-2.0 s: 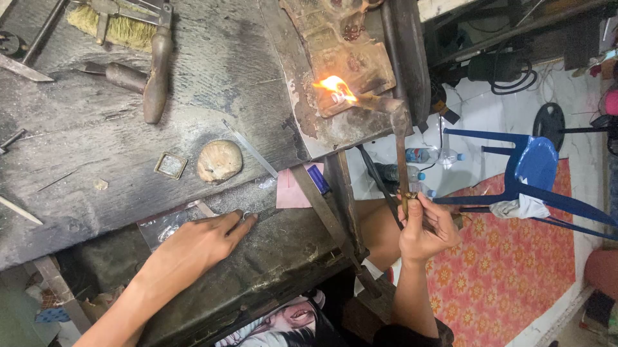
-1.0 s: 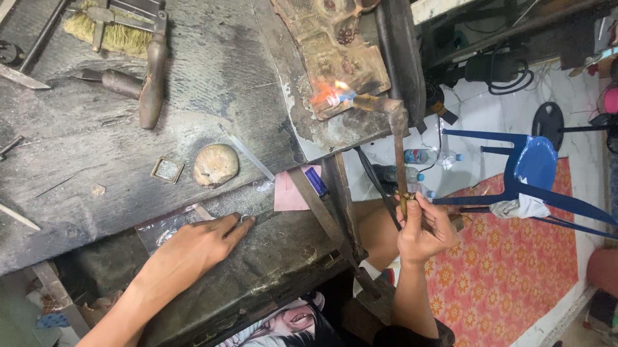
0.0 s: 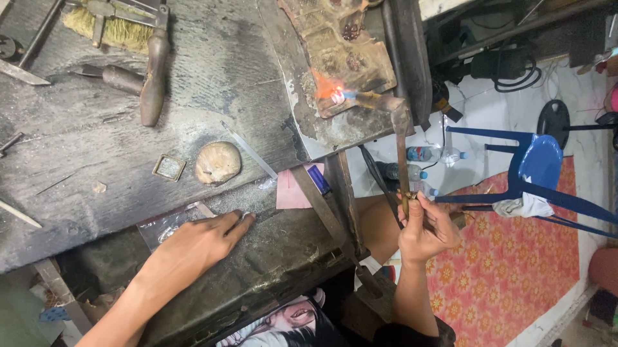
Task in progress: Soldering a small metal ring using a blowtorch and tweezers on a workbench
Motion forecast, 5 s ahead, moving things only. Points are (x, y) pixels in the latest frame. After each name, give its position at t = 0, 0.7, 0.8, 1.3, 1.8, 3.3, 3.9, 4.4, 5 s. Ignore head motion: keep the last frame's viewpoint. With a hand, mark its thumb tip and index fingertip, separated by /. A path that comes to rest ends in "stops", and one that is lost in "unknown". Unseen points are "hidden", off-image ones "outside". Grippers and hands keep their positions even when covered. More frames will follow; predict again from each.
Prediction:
brass blowtorch: (402, 148) (400, 149) (399, 149) (400, 149) (399, 147) (420, 16) stops
steel tweezers: (252, 152) (252, 152) (252, 152) (252, 152) (252, 152) (240, 139) (354, 136) (353, 129) (355, 131)
right hand: (415, 198)/(418, 197) (414, 198)/(416, 195) (414, 198)/(415, 197) (413, 198)/(416, 197) (412, 196)/(415, 193) (270, 163)/(260, 146) (353, 141)/(359, 139) (354, 134)/(359, 133) (356, 132)/(359, 134)

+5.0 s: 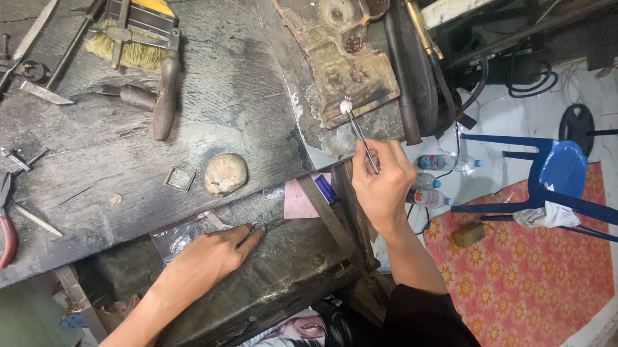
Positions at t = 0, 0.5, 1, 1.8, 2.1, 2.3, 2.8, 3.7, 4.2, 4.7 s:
silver ring: (347, 106) (347, 105) (337, 109) (333, 96) (332, 97) (332, 98) (336, 98) (335, 93) (339, 105) (357, 140)
steel tweezers: (362, 141) (368, 139) (355, 141) (344, 131) (343, 133) (343, 134) (349, 133) (358, 122) (361, 121) (377, 146)
right hand: (362, 142)/(366, 144) (367, 140)/(372, 139) (356, 140)/(356, 141) (344, 129)/(346, 131) (341, 130)/(345, 141) (340, 131)/(344, 140) (348, 131)/(351, 137) (360, 120)/(359, 122) (363, 122)/(364, 122) (380, 149)/(383, 146)

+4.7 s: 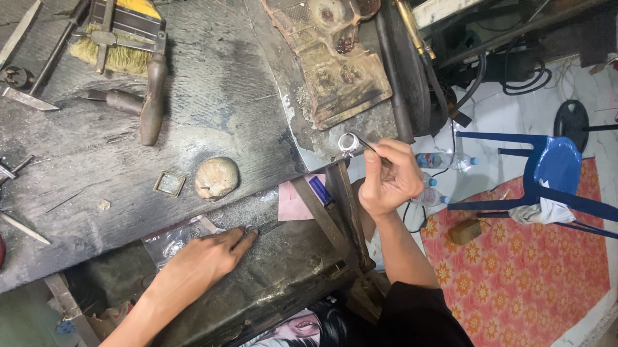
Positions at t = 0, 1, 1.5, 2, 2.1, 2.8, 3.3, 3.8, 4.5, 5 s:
silver ring: (348, 143) (359, 163) (361, 165) (361, 161) (360, 160) (334, 102) (326, 104) (328, 92) stops
steel tweezers: (370, 147) (374, 167) (372, 168) (368, 166) (367, 165) (358, 129) (363, 113) (367, 97) (368, 104) (361, 82)
right hand: (371, 151)/(374, 148) (376, 174)/(378, 172) (376, 178)/(379, 176) (374, 176)/(375, 176) (374, 175)/(375, 175) (357, 123)/(355, 135) (358, 112)/(360, 118) (361, 95)/(368, 101) (363, 104)/(371, 109) (364, 80)/(366, 81)

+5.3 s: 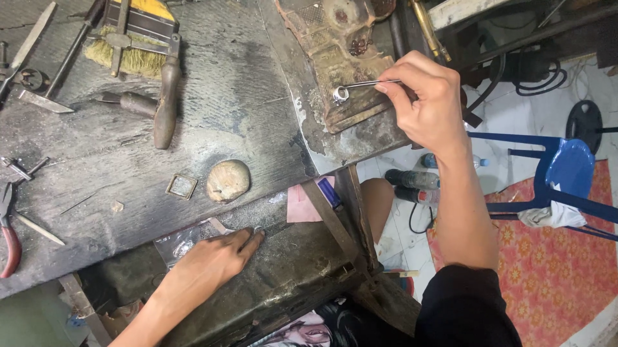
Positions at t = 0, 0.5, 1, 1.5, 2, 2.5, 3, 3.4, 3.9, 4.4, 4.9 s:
steel tweezers: (372, 83) (366, 76) (377, 101) (284, 152) (280, 142) stops
red-handled cutting pliers: hidden hidden hidden hidden outside outside (3, 208) outside (90, 207) (89, 198) (89, 198)
left hand: (219, 255)/(259, 232) (220, 256)/(259, 231) (221, 256)/(260, 233) (252, 259)/(270, 244) (138, 235)/(106, 210) (140, 245)/(141, 245) (14, 216)/(10, 227) outside/(1, 229) (109, 214)/(111, 220) (148, 264)/(157, 269) (169, 272)/(172, 267)
right hand: (379, 77)/(380, 82) (377, 66)/(373, 70) (388, 99)/(389, 99) (283, 163)/(287, 156) (304, 204)/(302, 205) (270, 230)/(268, 232) (254, 252)/(253, 250) (264, 223)/(260, 223) (241, 243)/(235, 250) (182, 278)/(188, 277) (195, 291)/(200, 291)

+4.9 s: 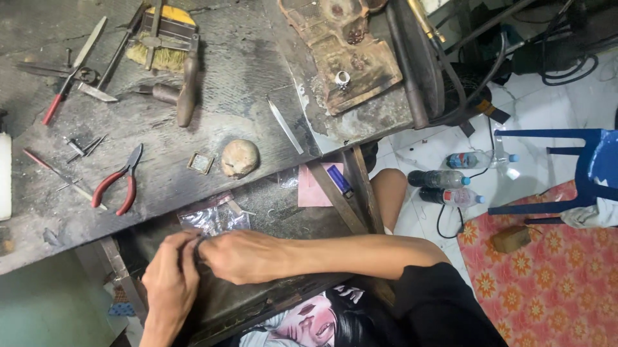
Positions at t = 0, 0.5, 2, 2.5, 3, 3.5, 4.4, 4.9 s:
dark metal scissors: (201, 253) (229, 246) (288, 203) (286, 203) (270, 207) (243, 213) (217, 211) (210, 213)
small pale solder sheet: hidden hidden (267, 189) (267, 191) (247, 199) (217, 205) (194, 202) (189, 204)
left hand: (189, 243)/(192, 238) (225, 226)/(227, 231) (261, 198)/(258, 183) (263, 199)/(256, 183) (244, 204)/(247, 191) (213, 212)/(217, 200) (189, 206)/(192, 196) (176, 207)/(182, 200)
right hand: (210, 259)/(215, 261) (248, 264)/(232, 239) (273, 222)/(299, 209) (276, 222)/(304, 213) (261, 226)/(289, 217) (233, 232)/(263, 219) (208, 230)/(238, 222) (201, 229)/(228, 225)

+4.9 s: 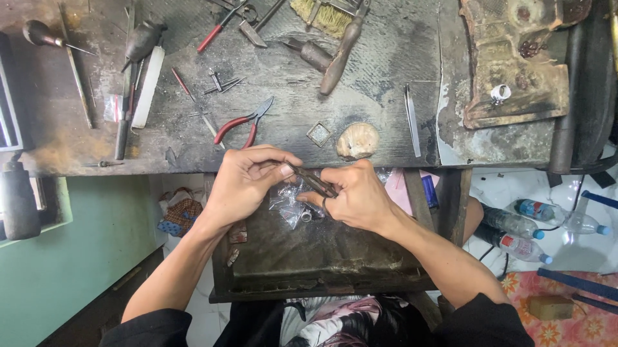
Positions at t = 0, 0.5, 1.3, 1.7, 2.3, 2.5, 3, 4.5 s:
steel tweezers: (412, 121) (412, 121) (412, 121) (412, 121) (410, 110) (409, 109) (403, 141) (342, 158)
dark metal scissors: (315, 183) (314, 171) (318, 246) (317, 251) stops
small pale solder sheet: (292, 166) (278, 159) (272, 128) stops
left hand: (291, 168)/(298, 163) (275, 160)/(285, 148) (265, 134)/(270, 123) (272, 166)/(272, 158) (302, 207)/(302, 212) (283, 192)/(285, 191) (277, 181)/(278, 179) (316, 161)/(334, 113)
right hand: (303, 196)/(328, 200) (306, 183)/(322, 197) (327, 267)/(325, 243) (320, 262)/(319, 257) (401, 127)/(403, 132) (400, 118)/(418, 109) (407, 149)/(409, 146) (355, 171)/(352, 167)

